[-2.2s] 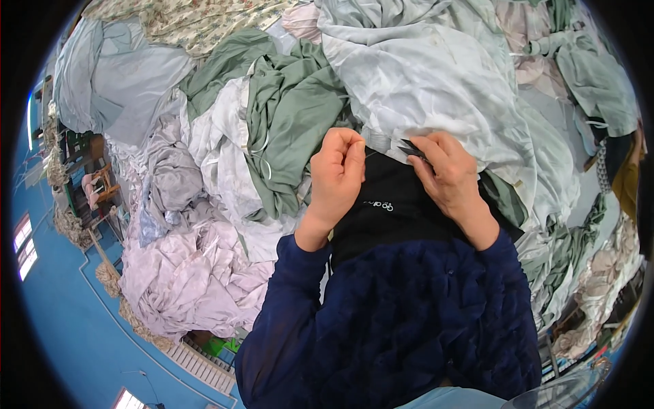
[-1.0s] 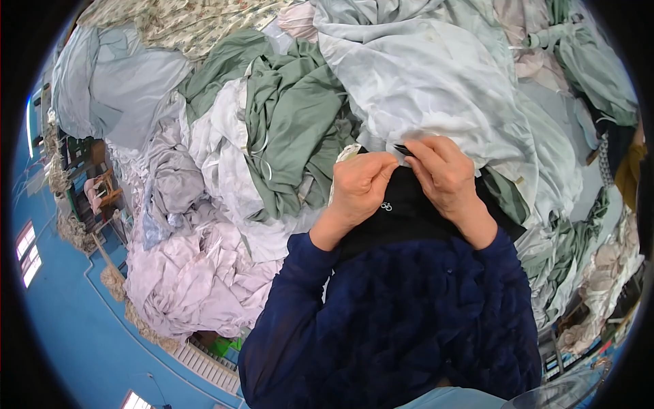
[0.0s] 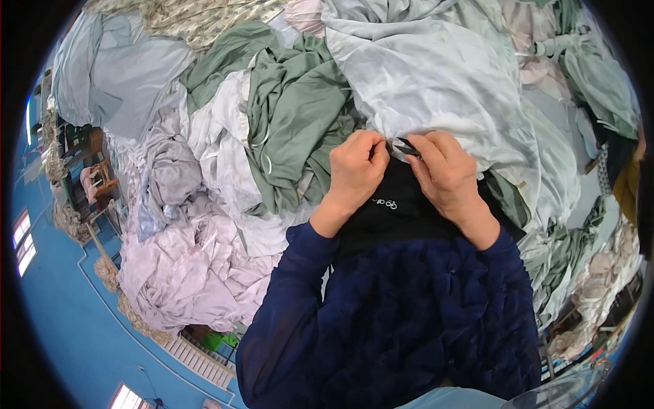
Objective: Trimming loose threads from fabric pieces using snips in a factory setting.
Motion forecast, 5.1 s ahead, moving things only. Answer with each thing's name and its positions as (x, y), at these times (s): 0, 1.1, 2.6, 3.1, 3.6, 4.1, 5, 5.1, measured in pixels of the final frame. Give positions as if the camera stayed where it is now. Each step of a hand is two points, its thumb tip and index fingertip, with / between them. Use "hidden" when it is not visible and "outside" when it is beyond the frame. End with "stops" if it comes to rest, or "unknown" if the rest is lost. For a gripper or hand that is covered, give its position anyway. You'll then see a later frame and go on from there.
black thread snips: (410, 148) (389, 149) (447, 147) (437, 158) (515, 168) (506, 153) (493, 152) (493, 151)
pale blue-grey fabric piece: (431, 80) (430, 80) (436, 81) (433, 83) (431, 82) (441, 79) (449, 79) (449, 80)
left hand: (379, 144)/(379, 143) (375, 156)/(375, 157) (399, 139)/(385, 130) (336, 126)/(334, 136) (390, 132)/(396, 116) (415, 127)/(413, 117) (420, 126)/(421, 124) (418, 127)/(419, 125)
right hand: (414, 157)/(412, 137) (399, 159)/(395, 140) (434, 150)/(436, 131) (432, 159)/(435, 150) (494, 148)/(501, 152) (498, 144)/(500, 146) (488, 149)/(491, 148) (487, 150)/(490, 148)

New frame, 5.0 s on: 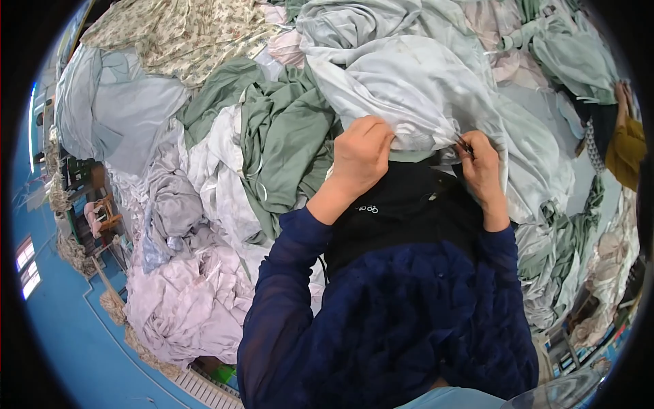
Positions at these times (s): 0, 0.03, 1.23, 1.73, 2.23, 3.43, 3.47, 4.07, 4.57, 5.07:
black thread snips: (467, 147) (466, 147) (435, 165) (411, 149) (394, 171) (414, 153) (414, 153) (410, 158) stops
left hand: (388, 133)/(389, 131) (387, 135)/(387, 133) (399, 168)/(391, 170) (383, 165)/(381, 170) (376, 178)/(374, 178) (393, 154)/(390, 155) (394, 156)/(392, 156) (399, 163)/(396, 163) stops
right hand: (462, 146)/(464, 144) (461, 147)/(463, 144) (429, 172)/(434, 151) (405, 153)/(407, 138) (401, 180)/(399, 162) (422, 160)/(421, 141) (422, 161)/(422, 142) (420, 164)/(419, 148) stops

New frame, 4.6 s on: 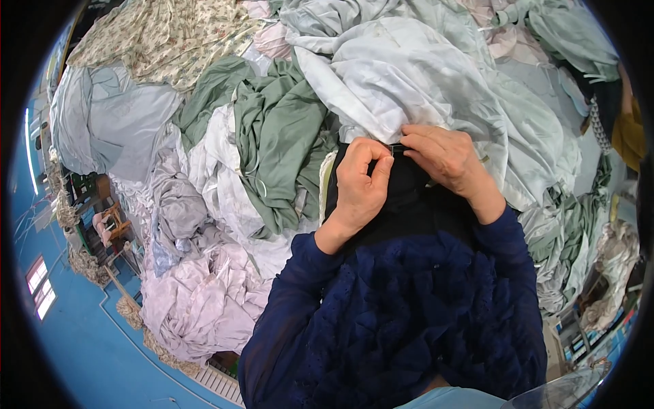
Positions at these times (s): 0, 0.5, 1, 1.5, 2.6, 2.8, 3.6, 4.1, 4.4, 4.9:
black thread snips: (399, 148) (399, 147) (397, 146) (420, 131) (422, 120) (466, 121) (465, 125) stops
pale blue-grey fabric piece: (404, 76) (404, 75) (402, 75) (390, 75) (465, 82) (504, 86) (419, 83) (405, 78) stops
left hand: (388, 157)/(384, 158) (387, 158)/(384, 158) (389, 158)/(385, 159) (363, 155)/(361, 159) (358, 104)/(360, 113) (387, 113)/(387, 128) (343, 144)/(344, 149) (363, 143)/(359, 136) (366, 132)/(364, 129) (373, 128)/(373, 133)
right hand: (415, 153)/(410, 139) (416, 151)/(410, 137) (413, 149)/(409, 136) (421, 133)/(411, 120) (430, 131)/(426, 115) (465, 133)/(466, 118) (468, 135)/(463, 120) (465, 128)/(462, 117) stops

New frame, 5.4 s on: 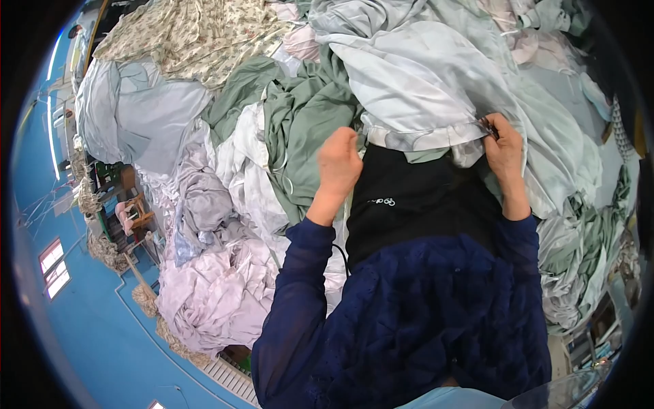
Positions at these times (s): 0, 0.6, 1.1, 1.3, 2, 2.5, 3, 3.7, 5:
black thread snips: (489, 128) (489, 129) (487, 127) (487, 127) (483, 127) (486, 129) (488, 127) (486, 129) (492, 114)
left hand: (356, 136)/(356, 137) (381, 137)/(378, 135) (385, 137)/(382, 133) (383, 137)/(383, 136) (386, 127)/(389, 129) (375, 136)/(372, 137) (363, 138)/(363, 137) (430, 133)/(426, 127) (478, 200)/(477, 194)
right hand: (489, 132)/(484, 122) (488, 133)/(483, 122) (487, 132)/(483, 121) (486, 132)/(482, 121) (487, 135)/(481, 121) (487, 134)/(482, 122) (489, 132)/(484, 121) (488, 136)/(483, 122) (491, 119)/(488, 106)

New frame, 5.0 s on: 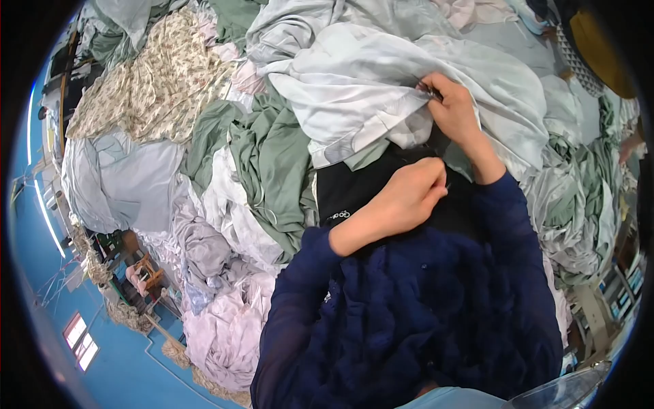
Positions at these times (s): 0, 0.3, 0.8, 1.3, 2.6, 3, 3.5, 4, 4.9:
black thread snips: (431, 91) (428, 72) (434, 81) (530, 67) (535, 73) (532, 73) (522, 73) (524, 74) (518, 76)
pale blue-grey fabric piece: (363, 82) (363, 76) (351, 79) (365, 75) (381, 59) (374, 59) (369, 60) (374, 61) (367, 56)
left hand: (437, 185)/(433, 179) (431, 145)/(432, 139) (440, 135)/(444, 132) (434, 193)/(432, 185) (351, 121)/(351, 119) (326, 120)/(324, 120) (334, 115)/(334, 112) (288, 153)/(284, 150) (347, 113)/(337, 116)
right hand: (432, 97)/(424, 85) (430, 81)/(425, 71) (433, 87)/(426, 78) (514, 66)/(513, 59) (518, 71)/(518, 65) (518, 73)/(515, 67) (508, 73)/(505, 69) (508, 75)/(507, 70) (502, 74)/(501, 72)

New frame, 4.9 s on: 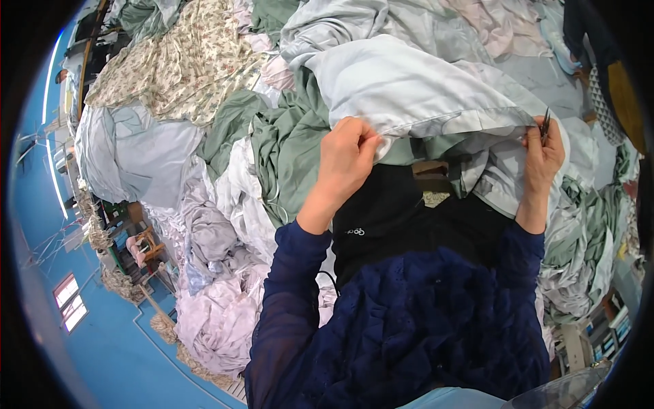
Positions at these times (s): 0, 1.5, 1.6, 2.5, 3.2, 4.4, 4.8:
left hand: (376, 139)/(366, 141) (374, 144)/(360, 136) (374, 144)/(360, 136) (357, 141)/(349, 141) (366, 149)/(355, 147) (333, 154)/(327, 154) (363, 146)/(355, 145)

